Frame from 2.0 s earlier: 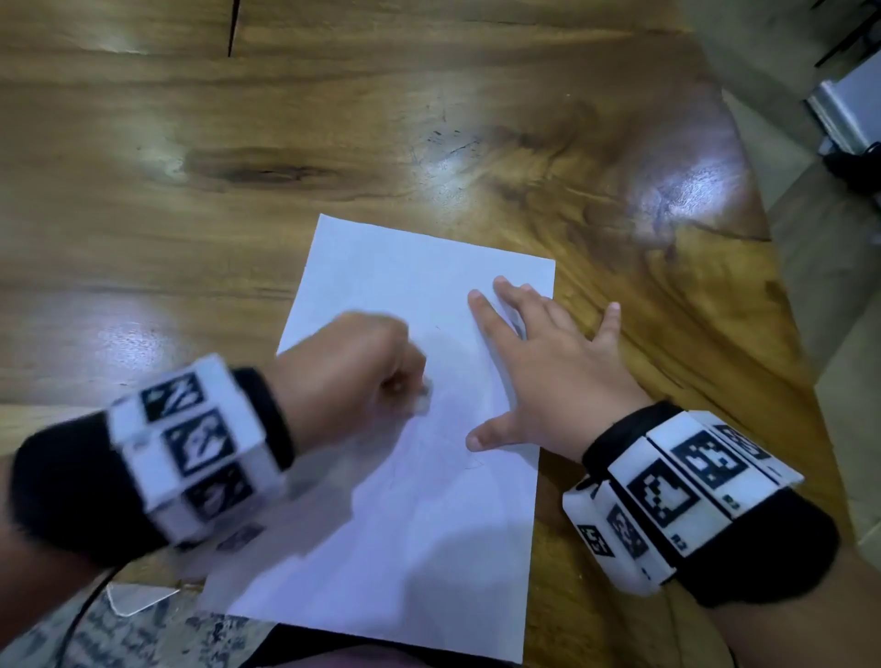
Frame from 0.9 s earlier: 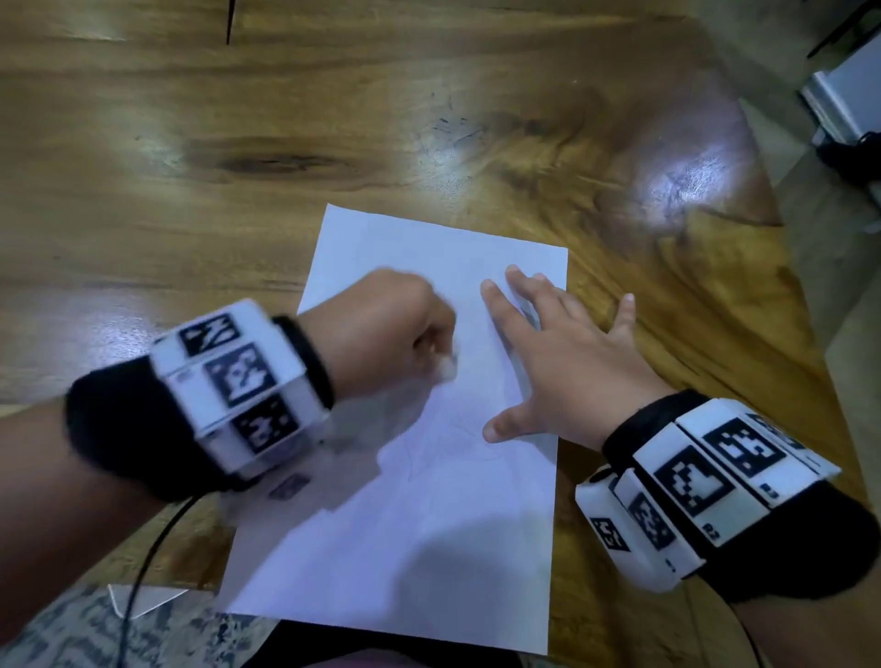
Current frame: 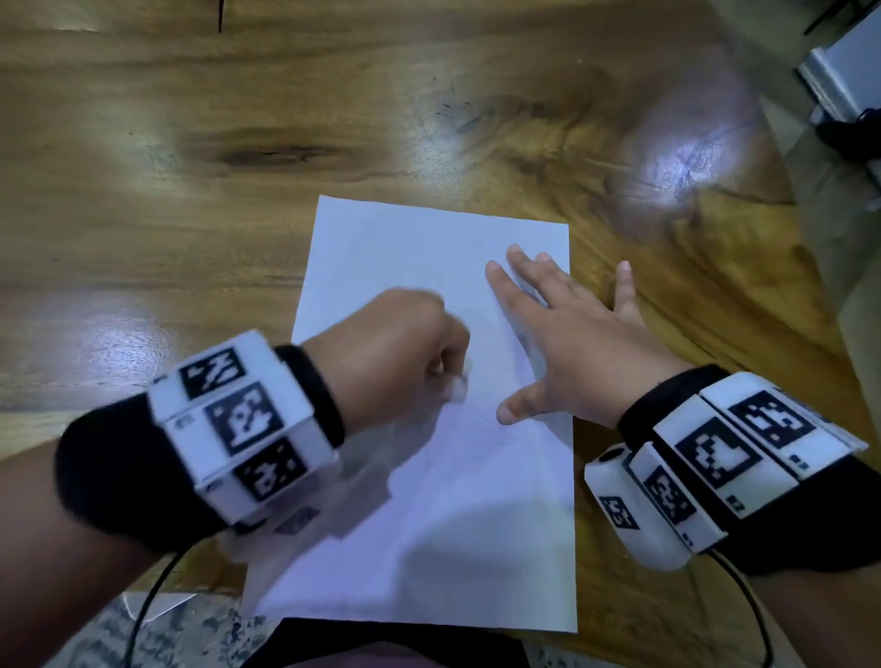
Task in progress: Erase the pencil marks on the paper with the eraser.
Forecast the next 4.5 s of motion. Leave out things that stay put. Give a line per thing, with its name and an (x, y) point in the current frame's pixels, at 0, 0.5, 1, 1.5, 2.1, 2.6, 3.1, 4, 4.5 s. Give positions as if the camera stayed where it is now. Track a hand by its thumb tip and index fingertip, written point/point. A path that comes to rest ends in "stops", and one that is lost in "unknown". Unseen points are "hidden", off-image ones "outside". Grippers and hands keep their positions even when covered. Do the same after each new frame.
small white eraser: (457, 387) (458, 344) (488, 380) (508, 321) (475, 365) (451, 420) (490, 428) (482, 413) (511, 433)
left hand: (469, 385)/(462, 374) (473, 332)/(464, 320) (498, 363)/(498, 360) (521, 314)/(515, 301) (486, 358)/(471, 359) (459, 410)/(433, 412) (500, 409)/(479, 420) (487, 398)/(473, 401) (522, 421)/(507, 430)
right hand: (487, 419)/(488, 259) (491, 430)/(520, 255) (491, 434)/(520, 256) (500, 447)/(520, 257) (500, 447)/(520, 257) (500, 447)/(522, 258) (500, 447)/(521, 259) (517, 469)/(549, 279) (518, 466)/(553, 281)

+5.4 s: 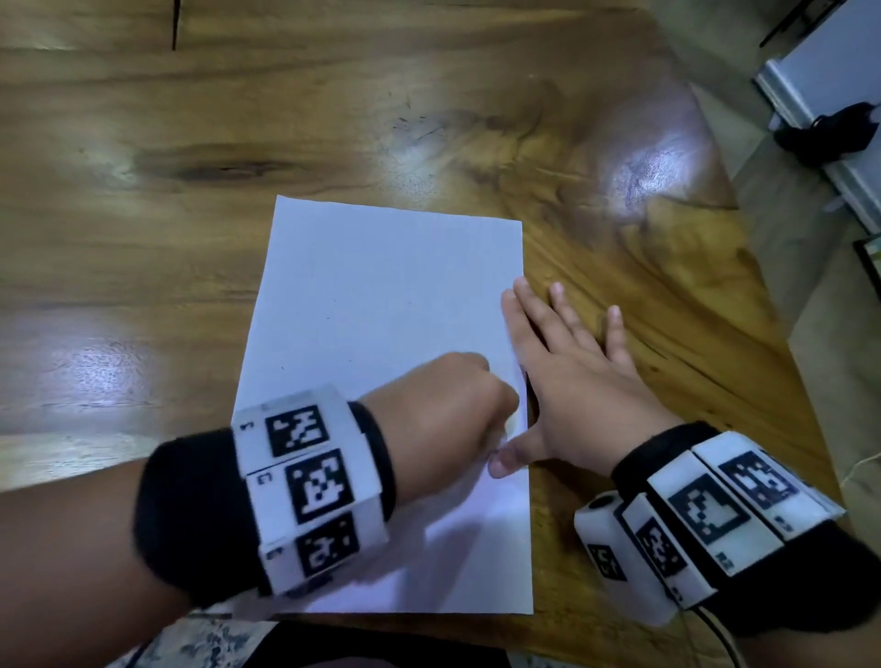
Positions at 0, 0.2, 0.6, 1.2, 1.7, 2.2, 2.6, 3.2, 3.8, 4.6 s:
small white eraser: (496, 442) (500, 359) (509, 369) (472, 413) (438, 454) (384, 425) (378, 385) (426, 341) (467, 361) (475, 409)
white sheet of paper: (387, 399) (387, 399) (387, 399) (387, 399) (387, 399) (387, 399) (399, 365) (408, 339) stops
left hand: (502, 417)/(493, 429) (515, 338)/(510, 332) (515, 340)/(522, 334) (473, 404)/(448, 410) (440, 442)/(437, 423) (388, 425)/(389, 421) (389, 369)/(388, 372) (426, 324)/(428, 314) (463, 347)/(475, 343) (477, 378)/(475, 383)
right hand: (477, 482)/(503, 288) (477, 485)/(502, 289) (478, 488)/(499, 293) (479, 486)/(507, 288) (476, 486)/(507, 288) (476, 482)/(500, 290) (481, 433)/(496, 263) (466, 444)/(485, 270) (480, 442)/(485, 270) (478, 447)/(495, 267)

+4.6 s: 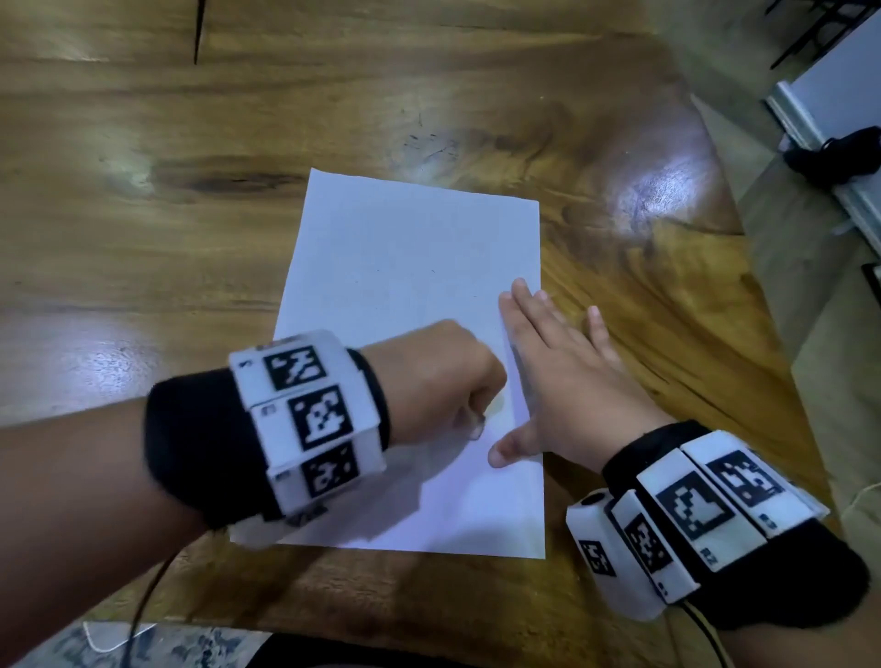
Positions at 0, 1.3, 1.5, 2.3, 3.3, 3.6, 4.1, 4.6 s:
small white eraser: (475, 427) (428, 440) (427, 440) (497, 382) (488, 399) (475, 452) (447, 496) (506, 433)
left hand: (478, 396)/(476, 401) (427, 448)/(415, 424) (430, 425)/(422, 425) (505, 360)/(495, 363) (496, 372)/(482, 378) (485, 427)/(478, 434) (439, 498)/(427, 497) (513, 409)/(508, 414)
right hand: (477, 464)/(499, 286) (476, 459)/(505, 284) (474, 456)/(501, 292) (493, 504)/(508, 313) (492, 502)/(512, 315) (492, 500)/(513, 314) (487, 490)/(508, 317) (492, 529)/(506, 341)

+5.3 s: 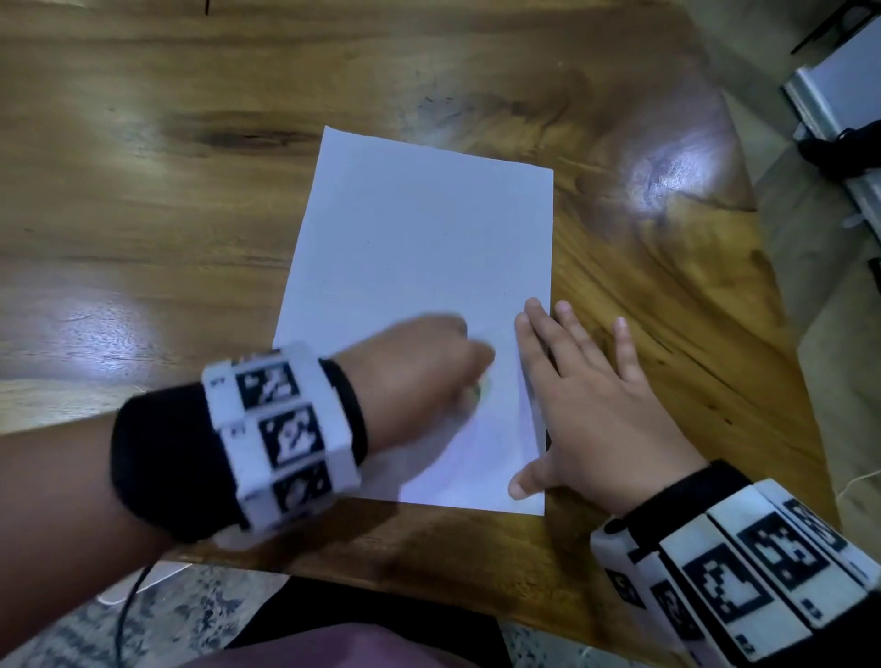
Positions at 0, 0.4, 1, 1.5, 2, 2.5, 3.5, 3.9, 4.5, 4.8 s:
small white eraser: (478, 391) (443, 453) (456, 403) (485, 387) (515, 393) (509, 446) (422, 453) (432, 368) stops
left hand: (475, 373)/(463, 381) (441, 433)/(427, 433) (466, 384)/(454, 393) (501, 374)/(487, 371) (529, 366)/(535, 365) (511, 426)/(504, 436) (431, 439)/(431, 433) (441, 357)/(422, 359) (433, 356)/(425, 350) (415, 369)/(407, 377)
right hand: (496, 485)/(521, 303) (496, 485)/(523, 304) (495, 487)/(521, 305) (495, 490)/(520, 304) (497, 491)/(513, 312) (497, 488)/(520, 305) (441, 464)/(466, 276) stops

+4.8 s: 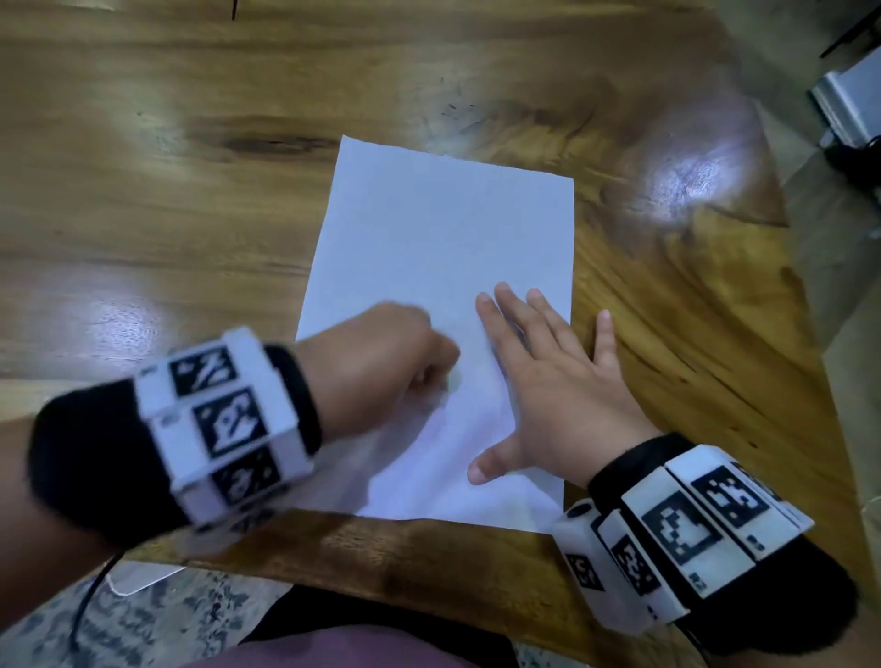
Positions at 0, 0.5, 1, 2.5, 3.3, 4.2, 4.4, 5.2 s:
small white eraser: (445, 384) (441, 327) (455, 326) (442, 463) (423, 465) (459, 404) (436, 446) (408, 433)
left hand: (433, 382)/(426, 391) (449, 320)/(444, 305) (462, 309)/(455, 308) (455, 449)/(440, 453) (439, 449)/(415, 463) (459, 386)/(448, 395) (445, 416)/(443, 428) (421, 417)/(415, 414)
right hand: (457, 477)/(482, 287) (458, 476)/(477, 283) (463, 469)/(479, 278) (461, 473)/(480, 280) (462, 466)/(482, 287) (460, 487)/(487, 290) (461, 487)/(488, 290) (431, 445)/(449, 268)

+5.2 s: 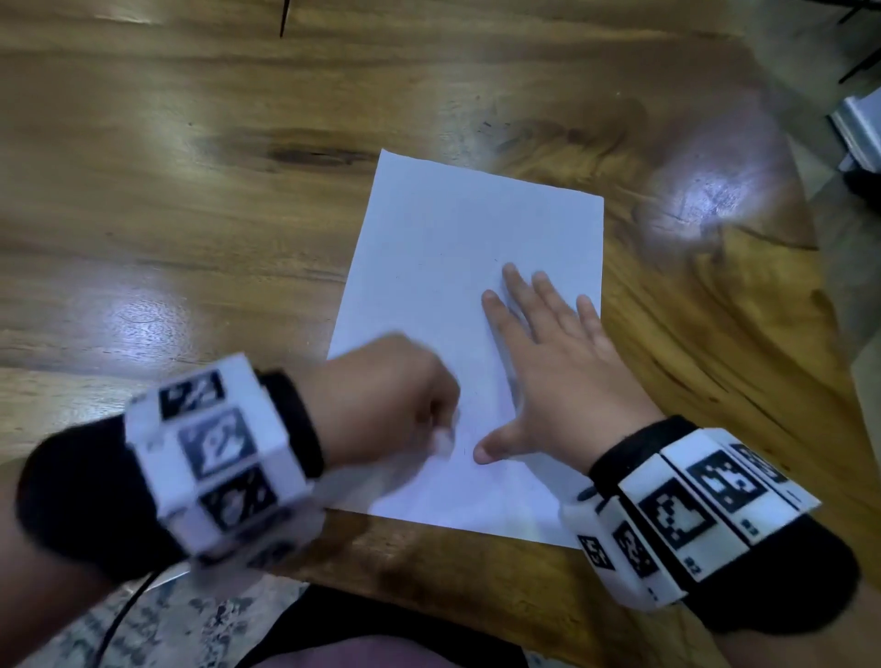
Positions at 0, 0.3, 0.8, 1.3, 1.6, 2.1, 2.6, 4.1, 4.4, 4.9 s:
small white eraser: (442, 441) (462, 343) (456, 363) (458, 396) (468, 345) (472, 400) (449, 400) (421, 472) (455, 405) (488, 404)
left hand: (456, 426)/(450, 423) (476, 332)/(460, 334) (473, 353)/(456, 352) (475, 385)/(458, 382) (480, 327)/(464, 333) (463, 390)/(457, 400) (457, 386)/(445, 393) (420, 461)/(411, 463) (458, 399)/(444, 405) (499, 394)/(482, 399)
right hand: (463, 454)/(485, 280) (463, 454)/(490, 281) (464, 455)/(491, 280) (463, 458)/(490, 280) (465, 457)/(491, 281) (463, 457)/(492, 279) (463, 458)/(497, 277) (463, 463)/(508, 282) (465, 463)/(508, 283) (470, 485)/(506, 283)

